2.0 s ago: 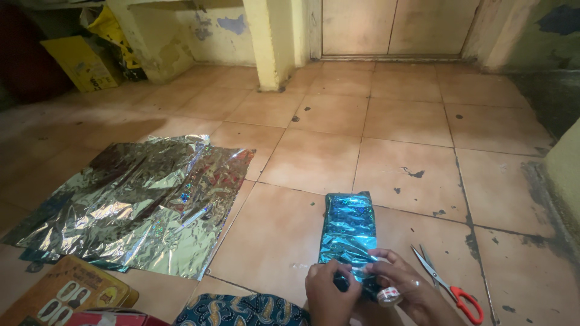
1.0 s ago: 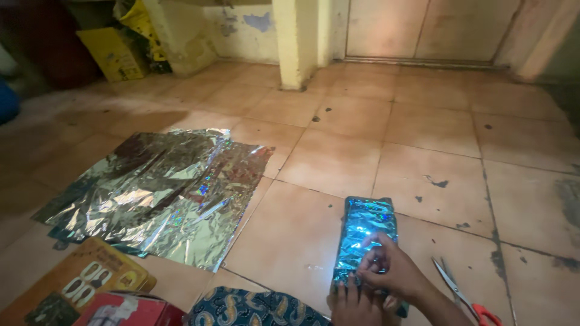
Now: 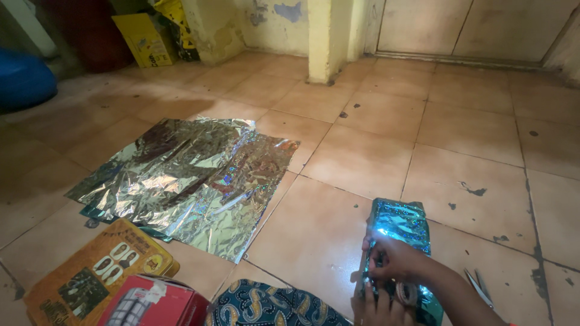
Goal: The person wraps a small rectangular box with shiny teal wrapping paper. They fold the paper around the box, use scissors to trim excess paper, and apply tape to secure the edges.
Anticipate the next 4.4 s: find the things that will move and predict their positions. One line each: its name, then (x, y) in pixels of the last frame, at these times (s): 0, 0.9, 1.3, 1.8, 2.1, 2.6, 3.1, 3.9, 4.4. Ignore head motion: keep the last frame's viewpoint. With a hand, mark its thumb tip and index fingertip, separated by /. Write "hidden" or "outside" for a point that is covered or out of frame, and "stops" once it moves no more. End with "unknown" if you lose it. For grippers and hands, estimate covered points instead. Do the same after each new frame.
box wrapped in shiny teal paper: (399, 254) (400, 256) (399, 255) (400, 255) (403, 255) (434, 263) stops
orange-handled scissors: (480, 292) (480, 292) (480, 292) (480, 292) (480, 292) (480, 292) (480, 292) outside (509, 317)
roll of clear tape: (407, 293) (403, 283) (402, 278) (444, 287) (467, 306) (449, 319) outside (407, 322) (400, 316)
left hand: (406, 304)/(401, 295) (407, 302)/(403, 293) (407, 301)/(404, 285) (402, 307)/(404, 284) (424, 309)/(419, 286) (465, 302)/(464, 303) (467, 320)/outside (428, 295)/(434, 295) (420, 286)/(424, 287)
right hand: (371, 276)/(365, 251) (371, 277)/(381, 243) (369, 267)/(385, 238) (415, 243)/(430, 237) (438, 252)/(451, 246) (463, 263)/(468, 255) (483, 263)/(495, 256) outside (483, 324)/(494, 321)

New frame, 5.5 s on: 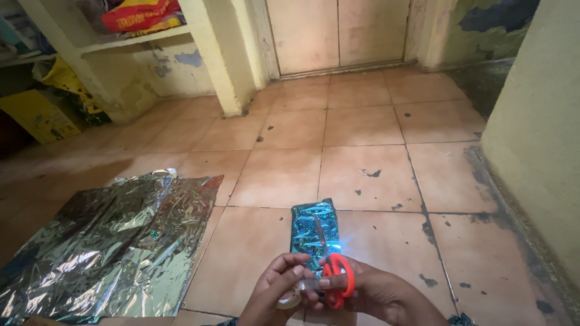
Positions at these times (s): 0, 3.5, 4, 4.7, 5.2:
orange-handled scissors: (330, 263) hidden hidden (380, 296) (331, 278)
roll of clear tape: (289, 298) (300, 317) (300, 317) (292, 319) (296, 316)
left hand: (295, 270)/(305, 259) (301, 291)/(318, 283) (304, 286)/(324, 278) (293, 279)/(314, 274) (304, 281)/(319, 271)

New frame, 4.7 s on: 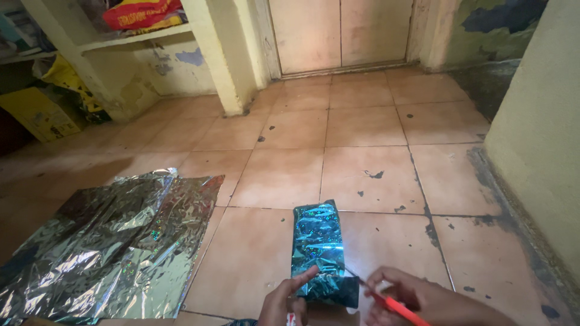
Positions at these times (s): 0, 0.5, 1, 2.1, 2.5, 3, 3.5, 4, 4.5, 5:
orange-handled scissors: (381, 298) (333, 278) (338, 295) (306, 291) (362, 252) (378, 281) (361, 239) stops
roll of clear tape: (292, 320) (296, 317) (300, 314) (309, 314) (312, 314) (305, 295) (317, 286) (320, 285) (320, 271) (321, 256)
left hand: (293, 280)/(314, 274) (304, 282)/(318, 272) (295, 269)/(307, 262) (324, 275)/(331, 265) (315, 250)/(327, 246) (304, 231)/(317, 226) (315, 225)/(328, 220) (319, 227)/(329, 221) (320, 209)/(333, 204) (319, 196)/(334, 189)
right hand: (375, 316)/(367, 290) (312, 305)/(324, 275) (321, 317)/(326, 278) (316, 312)/(310, 278) (352, 270)/(370, 244) (386, 294)/(392, 277) (354, 256)/(356, 247) (336, 255)/(332, 244) (335, 223)/(328, 214) (342, 213)/(337, 207)

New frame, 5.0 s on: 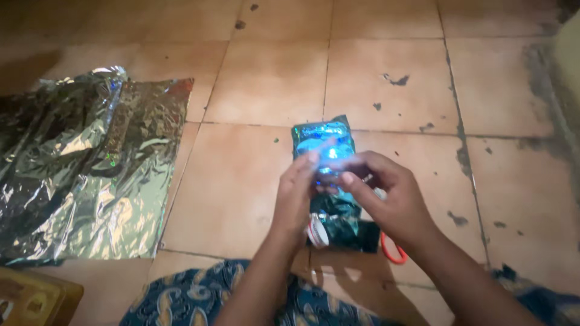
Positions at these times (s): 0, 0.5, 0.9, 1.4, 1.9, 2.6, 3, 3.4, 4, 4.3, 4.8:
box wrapped in shiny teal paper: (330, 186) (330, 186) (330, 186) (330, 186) (330, 186) (324, 185) (324, 185) (322, 187) (315, 189) stops
roll of clear tape: (317, 232) (328, 250) (322, 231) (315, 213) (295, 229) (314, 243) (315, 241) (304, 243) (300, 246) (298, 248) (294, 251)
left hand: (313, 153)/(332, 141) (351, 175)/(372, 168) (357, 174)/(369, 168) (342, 153)/(341, 129) (322, 177)/(313, 157) (355, 215)/(359, 208) (359, 211)/(361, 197) (347, 212)/(322, 164) (327, 235)/(304, 171) (323, 234)/(300, 170) (323, 233)/(299, 171)
right hand: (347, 176)/(338, 169) (379, 167)/(362, 155) (361, 155)/(354, 151) (360, 127)/(356, 118) (356, 196)/(358, 183) (368, 222)/(363, 197) (363, 220)/(358, 199) (350, 224)/(350, 198) (333, 226)/(340, 203) (340, 227)/(334, 222) (337, 230)/(332, 227)

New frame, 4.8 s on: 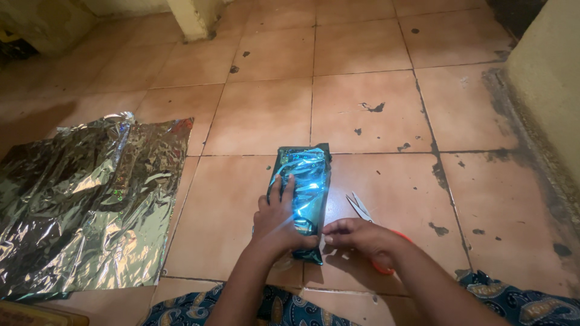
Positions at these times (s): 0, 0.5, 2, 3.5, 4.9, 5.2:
roll of clear tape: (283, 263) (283, 261) hidden (286, 263) (258, 244) (259, 245)
left hand: (313, 243)/(288, 176) (315, 243)/(287, 175) (313, 249)/(292, 175) (322, 233)/(275, 177) (266, 188)/(270, 200) (270, 190)/(264, 193)
right hand: (329, 239)/(324, 235) (327, 238)/(323, 234) (322, 231)/(329, 223) (323, 226)/(328, 223) (335, 194)/(340, 193) (331, 203)/(342, 187)

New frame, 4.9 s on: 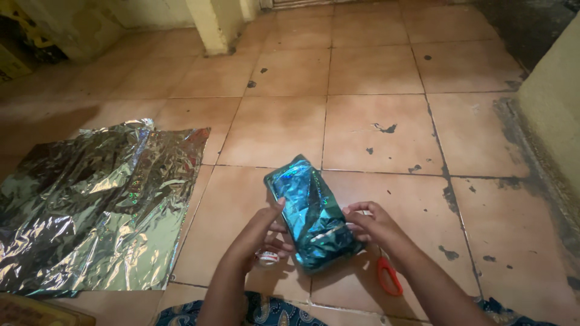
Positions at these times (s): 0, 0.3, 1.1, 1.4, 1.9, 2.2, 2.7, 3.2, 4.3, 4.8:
orange-handled scissors: (386, 267) (386, 267) (394, 253) (406, 213) (282, 241) (284, 251) (273, 258) (273, 247) (273, 243) (261, 255)
roll of clear tape: (267, 257) (269, 258) (272, 259) (277, 248) (288, 246) (295, 243) (281, 223) hidden hidden hidden
left hand: (279, 201)/(281, 214) (284, 204)/(275, 206) (284, 198)/(267, 187) (264, 191)/(271, 191) (268, 195)/(279, 192) (272, 199)/(280, 194) (270, 199)/(272, 197) (281, 201)/(298, 208) (315, 243)/(317, 240) (314, 242)/(315, 239)
right hand: (346, 212)/(350, 211) (341, 221)/(352, 205) (406, 277)/(410, 246) (410, 217)/(405, 220) (300, 253)/(298, 219) (301, 254)/(300, 222) (311, 249)/(304, 221) (330, 236)/(322, 209) (340, 227)/(322, 205) (337, 228)/(317, 210)

